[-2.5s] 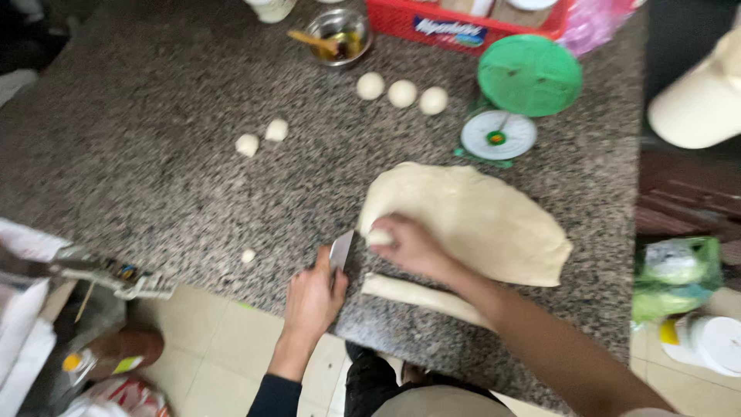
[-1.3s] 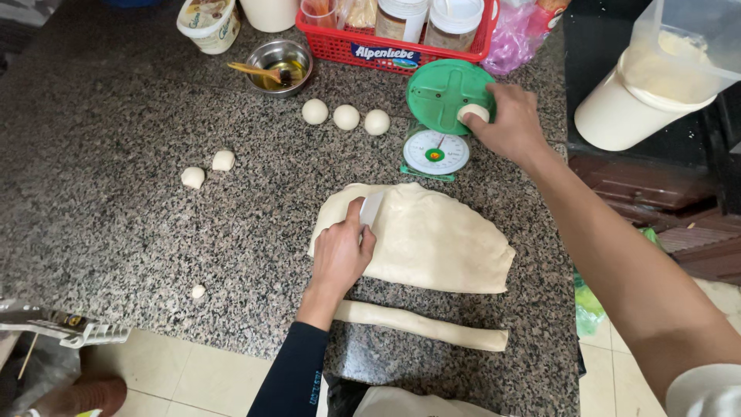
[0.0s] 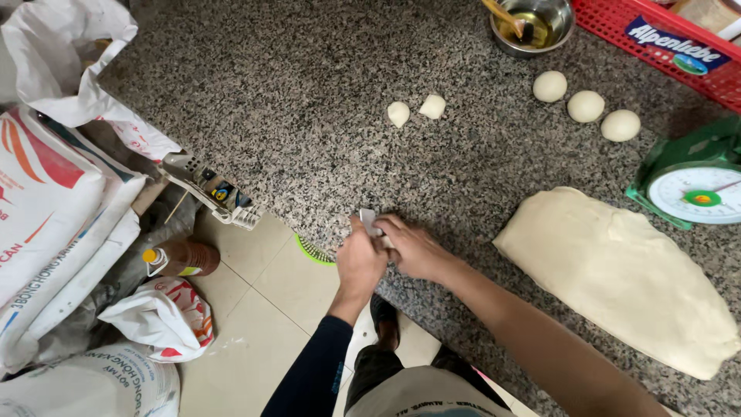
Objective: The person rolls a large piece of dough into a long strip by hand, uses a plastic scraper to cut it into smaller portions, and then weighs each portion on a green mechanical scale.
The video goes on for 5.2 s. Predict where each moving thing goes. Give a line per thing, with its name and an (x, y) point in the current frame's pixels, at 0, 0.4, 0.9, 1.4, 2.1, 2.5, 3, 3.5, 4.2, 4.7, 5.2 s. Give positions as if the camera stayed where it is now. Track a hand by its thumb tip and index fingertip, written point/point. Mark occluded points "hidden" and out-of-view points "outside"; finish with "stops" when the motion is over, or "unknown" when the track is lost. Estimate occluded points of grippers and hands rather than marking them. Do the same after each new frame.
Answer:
white plastic dough scraper: (368, 221) (374, 211) (395, 233) (524, 345) (509, 338) (425, 272) (465, 282) (480, 280) (472, 286) (666, 283) (651, 283)
long dough strip: (513, 327) (513, 327) (513, 327) (544, 346) (509, 325) (517, 318) (533, 327) (537, 333) (568, 354) stops
small dough portion: (386, 239) (407, 202) (354, 156) stops
small dough portion: hidden hidden hidden hidden hidden hidden hidden (460, 279) (489, 264) outside outside
left hand: (378, 242)/(361, 224) (376, 231)/(357, 201) (393, 252)/(383, 236) (525, 354)/(526, 333) (501, 349)/(504, 323) (423, 280)/(413, 256) (457, 301)/(454, 276) (472, 303)/(471, 279) (473, 305)/(459, 274) (666, 301)/(650, 254) (656, 300)/(640, 254)
right hand: (392, 254)/(378, 226) (399, 211)/(402, 187) (375, 156)/(389, 113) (585, 377)/(605, 342) (609, 399)/(615, 368) (520, 338)/(536, 302) (478, 301)/(482, 286) (479, 302)/(481, 277) (486, 280)/(488, 254) outside outside

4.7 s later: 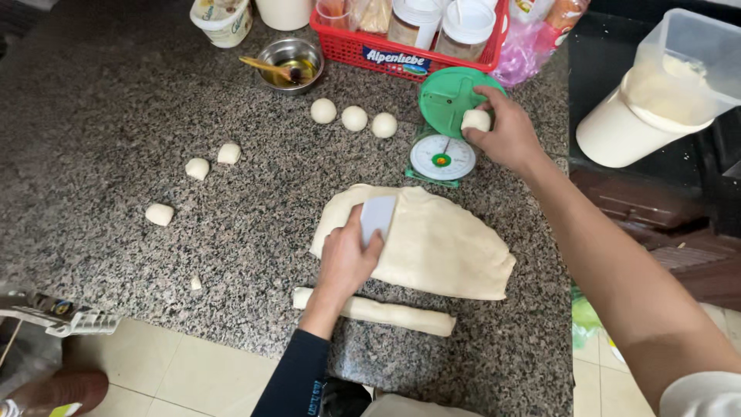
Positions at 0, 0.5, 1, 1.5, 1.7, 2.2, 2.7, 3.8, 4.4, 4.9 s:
white plastic dough scraper: (377, 219) (373, 223) (299, 264) (137, 319) (128, 323) (154, 295) (208, 309) (317, 281) (310, 293) (283, 250)
long dough strip: (374, 312) (374, 312) (374, 312) (374, 312) (374, 312) (374, 312) (374, 312) (387, 302) (390, 300) (384, 307)
small dough portion: (476, 120) (470, 119) (427, 116) (210, 274) (207, 280) (171, 156) (197, 202) stops
small dough portion: hidden hidden hidden hidden hidden hidden hidden (299, 281) (299, 281) (354, 210)
left hand: (378, 232)/(363, 202) (377, 234)/(361, 205) (303, 270)/(287, 253) (143, 324)/(118, 313) (132, 322)/(116, 313) (156, 293)/(143, 281) (212, 309)/(196, 295) (311, 318)/(306, 286) (301, 322)/(301, 284) (287, 266)/(271, 238)
right hand: (468, 135)/(476, 91) (474, 123)/(490, 87) (418, 130)/(433, 108) (201, 277)/(194, 263) (196, 286)/(193, 271) (149, 163)/(146, 134) (259, 231)/(269, 212) (334, 297)/(322, 283) (323, 293)/(321, 275) (348, 222)/(350, 196)

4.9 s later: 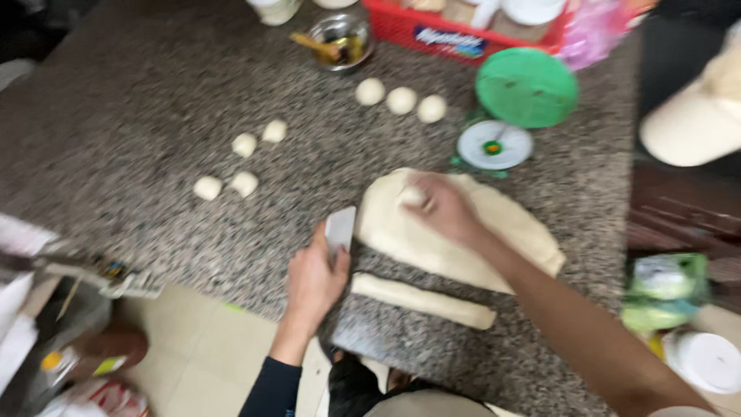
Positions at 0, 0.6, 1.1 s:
white plastic dough scraper: (339, 233) (420, 194) (396, 207)
small dough portion: (411, 198) (558, 104) (554, 108)
left hand: (342, 249)/(329, 220) (427, 199)/(417, 172) (402, 212)/(390, 186)
right hand: (404, 210)/(408, 183) (551, 120)/(569, 66) (543, 116)/(558, 96)

